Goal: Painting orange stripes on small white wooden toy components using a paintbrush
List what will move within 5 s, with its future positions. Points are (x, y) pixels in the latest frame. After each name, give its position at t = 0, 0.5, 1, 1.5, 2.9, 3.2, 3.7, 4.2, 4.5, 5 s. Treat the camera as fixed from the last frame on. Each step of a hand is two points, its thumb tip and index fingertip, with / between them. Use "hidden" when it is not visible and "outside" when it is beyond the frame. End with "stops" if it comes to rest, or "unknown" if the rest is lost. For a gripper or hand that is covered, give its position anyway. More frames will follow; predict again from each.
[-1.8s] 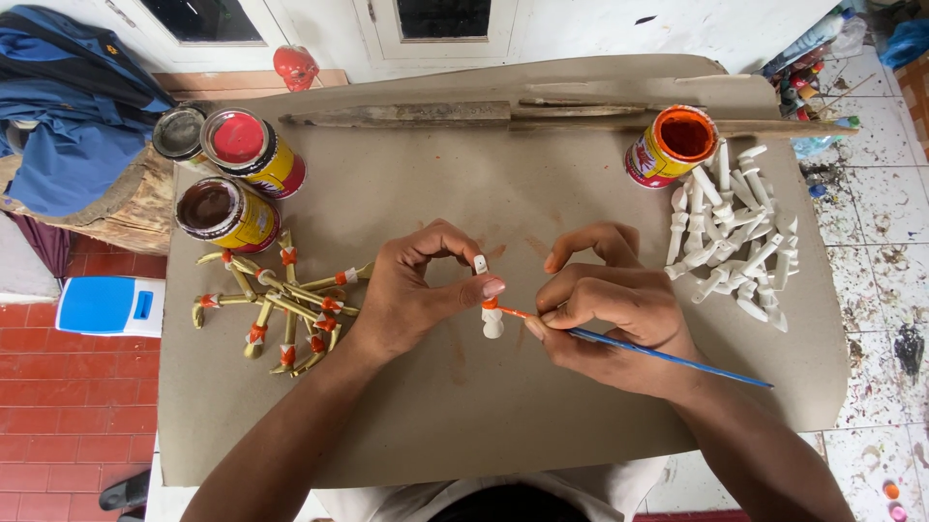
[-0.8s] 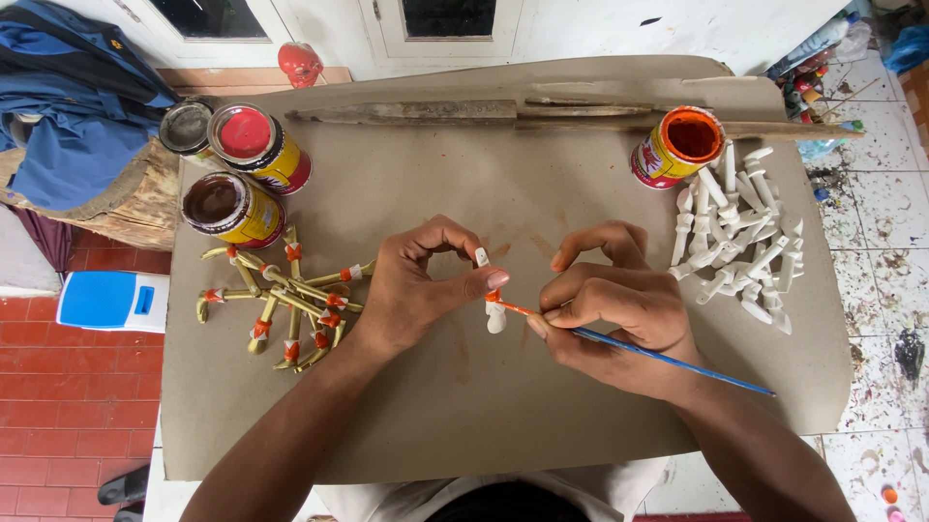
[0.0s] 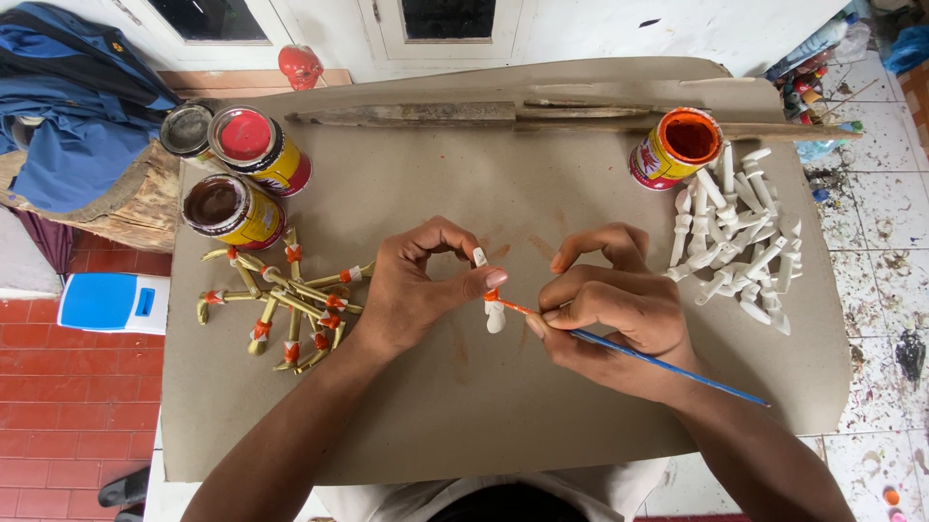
blue-handled paintbrush: (633, 354) (634, 350) (631, 349) (629, 351) (644, 341) (637, 339) (633, 339) (635, 328) (635, 326) (836, 189)
white wooden toy piece with orange stripes: (489, 291) (489, 291) (489, 290) (488, 291) (493, 284) (494, 283) (494, 284) (493, 285) (493, 284) (486, 263)
left hand: (502, 278)/(474, 268) (502, 277)/(474, 267) (502, 277)/(474, 266) (502, 277)/(474, 267) (495, 269)/(483, 258) (497, 269)/(488, 256) (499, 272)/(479, 263) (499, 277)/(478, 263) (500, 275)/(477, 263) (483, 257)/(473, 245)
right hand: (525, 311)/(569, 326) (531, 306)/(573, 324) (527, 307)/(570, 322) (525, 313)/(564, 325) (539, 308)/(577, 320) (529, 305)/(570, 320) (528, 306)/(568, 318) (535, 295)/(575, 306) (535, 290)/(576, 303) (741, 153)/(755, 138)

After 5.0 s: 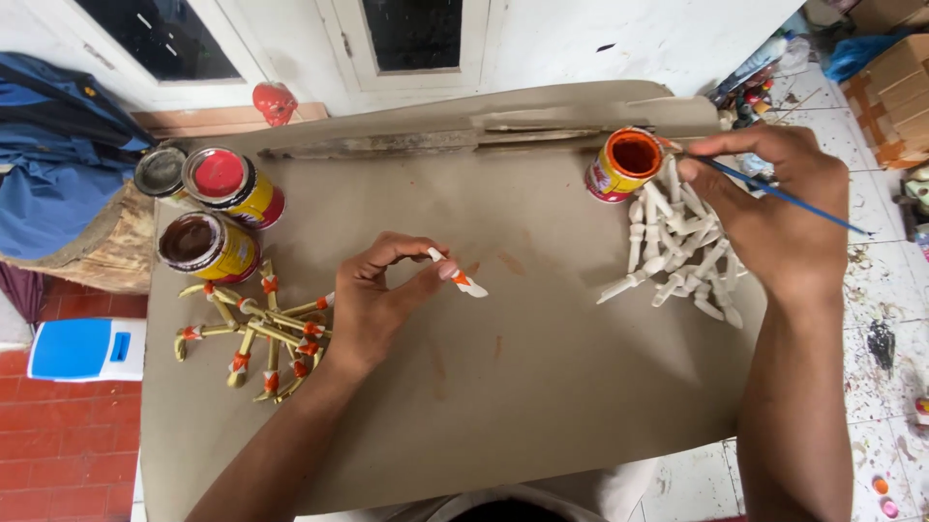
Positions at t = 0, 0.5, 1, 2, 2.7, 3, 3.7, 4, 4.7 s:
blue-handled paintbrush: (769, 190) (654, 132) (726, 94) (670, 119) (779, 81) (751, 102) (744, 96) (752, 93) (739, 99)
left hand: (454, 268)/(444, 258) (459, 262)/(447, 253) (458, 261)/(450, 255) (468, 255)/(455, 246) stops
right hand: (685, 161)/(695, 146) (623, 146)/(626, 148) (663, 110)/(669, 121) (635, 145)/(637, 143) (704, 95)/(707, 114) (697, 127)/(688, 112) (682, 128)/(685, 116) (695, 122)/(699, 117) (681, 131)/(680, 120)

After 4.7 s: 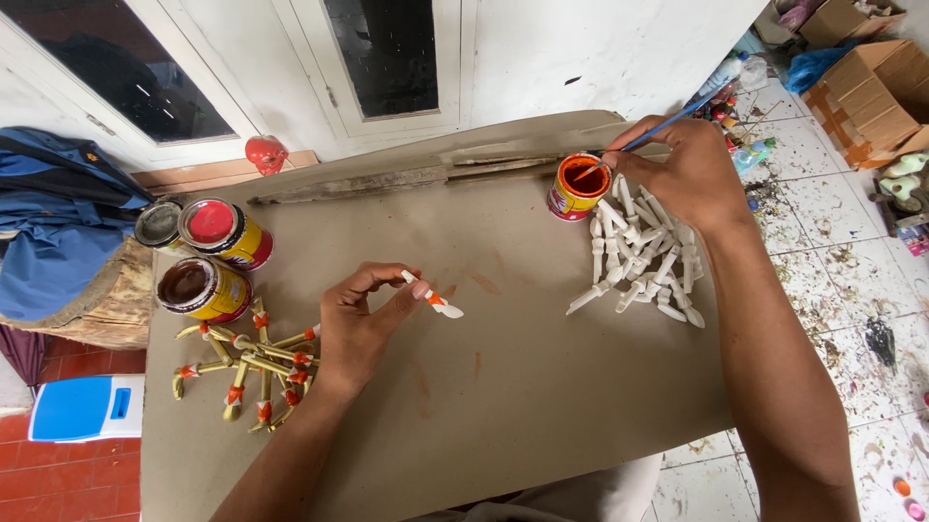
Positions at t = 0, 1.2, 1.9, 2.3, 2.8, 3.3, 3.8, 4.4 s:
blue-handled paintbrush: (650, 132) (676, 129) (668, 130) (676, 137) (684, 138) (681, 138) (689, 135) (678, 137)
right hand: (608, 162)/(606, 153) (638, 145)/(640, 125) (633, 148)/(634, 130) (640, 152)/(642, 141) (643, 154)/(645, 140) (632, 160)/(634, 145) (644, 151)/(647, 138) (625, 152)/(630, 141)

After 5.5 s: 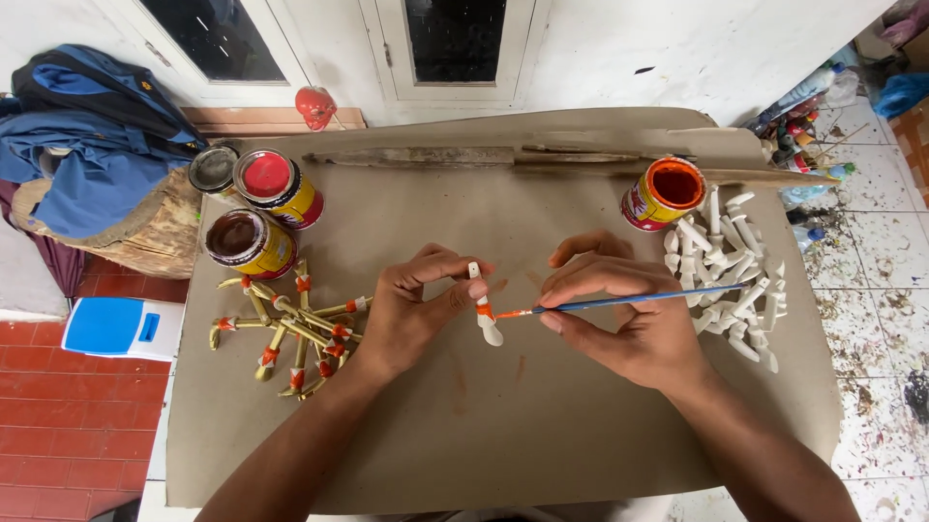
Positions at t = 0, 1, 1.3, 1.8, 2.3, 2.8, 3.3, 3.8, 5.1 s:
blue-handled paintbrush: (623, 300) (611, 314) (607, 310) stops
left hand: (486, 286)/(490, 270) (496, 292)/(486, 282) (492, 294)/(480, 285) (487, 293)/(478, 285) (487, 291)/(482, 282) stops
right hand: (540, 320)/(545, 306) (527, 325)/(536, 321) (527, 325)/(533, 319) (529, 327)/(535, 322) (529, 331)/(532, 328) (527, 334)/(527, 333) (529, 335)/(526, 336) (527, 329)/(527, 330) (529, 322)/(528, 324)

